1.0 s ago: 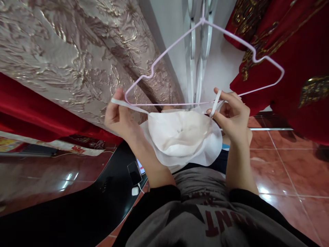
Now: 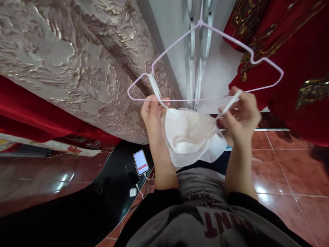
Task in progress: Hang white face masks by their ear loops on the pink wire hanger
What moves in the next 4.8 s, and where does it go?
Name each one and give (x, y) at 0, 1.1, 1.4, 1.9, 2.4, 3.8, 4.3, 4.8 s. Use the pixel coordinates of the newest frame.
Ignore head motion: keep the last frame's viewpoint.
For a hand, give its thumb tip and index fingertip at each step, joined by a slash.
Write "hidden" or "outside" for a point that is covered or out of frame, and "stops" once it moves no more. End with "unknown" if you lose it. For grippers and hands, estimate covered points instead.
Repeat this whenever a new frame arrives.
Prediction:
pink wire hanger: (204, 71) (203, 72) (198, 72) (192, 73) (195, 73) (201, 73) (207, 72) (200, 72)
white mask-like fabric piece with loops: (191, 134) (187, 133) (192, 137) (187, 135) (193, 134) (184, 135) (191, 136) (200, 133)
left hand: (154, 91)/(159, 100) (160, 101)/(162, 103) (132, 103)/(150, 94) (148, 96)/(156, 100) (148, 90)/(155, 104) (134, 89)/(131, 76) (143, 87)/(138, 84) (149, 93)/(154, 99)
right hand: (217, 108)/(230, 90) (198, 112)/(196, 101) (200, 111)/(199, 102) (194, 114)/(192, 103) (232, 85)/(227, 86) (209, 112)/(215, 97) (210, 112)/(215, 98) (263, 95)/(275, 86)

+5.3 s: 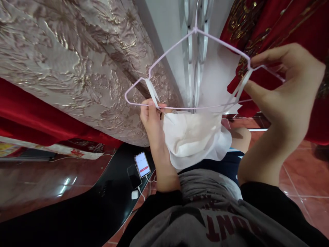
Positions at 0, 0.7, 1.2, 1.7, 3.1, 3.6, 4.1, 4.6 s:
pink wire hanger: (200, 78) (201, 76) (194, 75) (194, 75) (191, 77) (194, 77) (188, 76) (197, 77)
white mask-like fabric piece with loops: (193, 137) (190, 136) (184, 135) (192, 134) (194, 132) (189, 137) (180, 137) (185, 138)
left hand: (149, 95)/(154, 104) (162, 112)/(169, 113) (143, 101)/(138, 98) (149, 101)/(144, 102) (145, 98)/(147, 100) (150, 99)/(151, 100) (121, 103)/(120, 101) (143, 86)/(137, 78)
right hand: (243, 80)/(245, 65) (200, 116)/(204, 102) (194, 123)/(196, 103) (233, 101)/(240, 88) (240, 72)/(255, 49) (202, 110)/(205, 100) (200, 117)/(203, 99) (204, 114)/(208, 96)

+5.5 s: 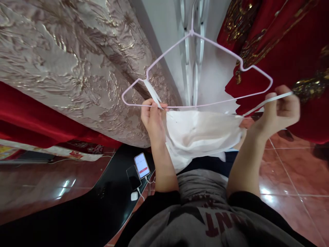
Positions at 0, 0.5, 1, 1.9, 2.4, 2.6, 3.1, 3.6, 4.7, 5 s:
pink wire hanger: (195, 77) (198, 79) (195, 76) (192, 77) (190, 79) (189, 79) (188, 77) (193, 78) (198, 78) (195, 79)
white mask-like fabric piece with loops: (202, 134) (195, 137) (190, 137) (193, 136) (193, 137) (196, 133) (190, 141) (178, 138) (207, 133) (194, 139)
left hand: (155, 97)/(155, 103) (158, 98)/(156, 104) (162, 103)/(158, 103) (149, 97)/(158, 107) (146, 92)/(154, 108) (146, 93)/(154, 108) (139, 97)/(157, 105) (127, 97)/(123, 89) (154, 102)/(159, 110) (154, 103)/(159, 109)
right hand: (266, 96)/(273, 90) (236, 77)/(248, 55) (200, 115)/(197, 108) (216, 109)/(214, 102) (235, 89)/(227, 80) (251, 71)/(266, 47) (212, 102)/(214, 92) (212, 105)/(214, 99) (253, 94)/(279, 72) (225, 88)/(239, 70)

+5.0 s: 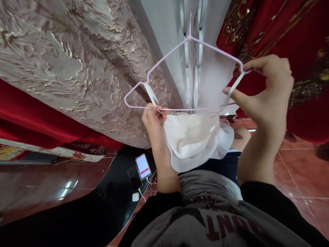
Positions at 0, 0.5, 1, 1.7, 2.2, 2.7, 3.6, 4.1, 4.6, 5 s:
pink wire hanger: (194, 81) (197, 79) (196, 80) (189, 80) (187, 82) (187, 82) (194, 81) (198, 80) (192, 80) (191, 81)
white mask-like fabric piece with loops: (194, 139) (188, 138) (187, 139) (194, 138) (193, 139) (207, 136) (180, 138) (190, 138) (197, 136) (196, 134)
left hand: (154, 105)/(160, 111) (159, 106)/(165, 111) (113, 104)/(123, 93) (151, 99)/(160, 110) (148, 97)/(156, 109) (150, 98)/(157, 109) (129, 95)/(124, 87) (138, 89)/(138, 89) (155, 99)/(157, 106) (151, 99)/(155, 107)
right hand: (223, 89)/(236, 72) (193, 123)/(194, 107) (196, 121)/(197, 109) (228, 107)/(230, 96) (225, 97)/(224, 94) (231, 91)/(237, 61) (222, 105)/(215, 95) (217, 106)/(215, 94) (250, 98)/(261, 92) (234, 87)/(241, 76)

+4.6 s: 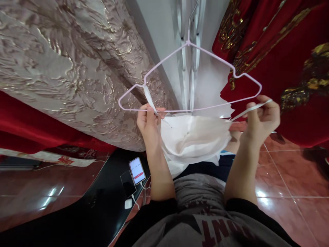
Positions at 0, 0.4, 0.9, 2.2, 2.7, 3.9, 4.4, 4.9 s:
pink wire hanger: (189, 84) (189, 85) (187, 84) (183, 85) (185, 86) (181, 85) (191, 85) (192, 84)
white mask-like fabric piece with loops: (194, 140) (193, 138) (183, 142) (191, 142) (197, 139) (172, 145) (180, 142) (184, 141)
left hand: (152, 101)/(154, 109) (147, 101)/(151, 110) (157, 109)/(155, 110) (153, 103)/(148, 106) (153, 104)/(148, 106) (111, 90)/(52, 79) (148, 87)/(142, 72) (145, 98)/(139, 98)
right hand: (245, 103)/(255, 98) (230, 92)/(236, 82) (193, 121)/(191, 111) (220, 106)/(217, 104) (248, 93)/(262, 82) (196, 120)/(199, 106) (201, 116)/(205, 106) (199, 118)/(203, 108)

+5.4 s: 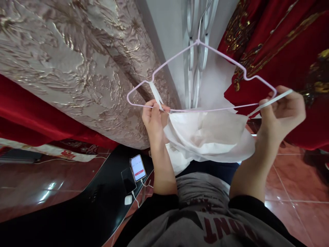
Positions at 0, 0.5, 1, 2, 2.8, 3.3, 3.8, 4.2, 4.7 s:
white mask-like fabric piece with loops: (207, 137) (192, 140) (187, 139) (194, 140) (193, 138) (192, 143) (180, 143) (188, 145) (187, 142)
left hand: (156, 98)/(157, 104) (158, 98)/(156, 104) (165, 111)/(167, 113) (153, 103)/(157, 110) (153, 104)/(153, 112) (156, 105)/(158, 113) (133, 107)/(119, 98) (155, 97)/(159, 93) (151, 104)/(134, 103)
right hand: (255, 100)/(269, 90) (238, 91)/(245, 80) (200, 118)/(199, 112) (234, 116)/(233, 114) (238, 89)/(246, 73) (206, 114)/(206, 105) (201, 118)/(202, 111) (201, 117)/(202, 113) (200, 118)/(198, 113)

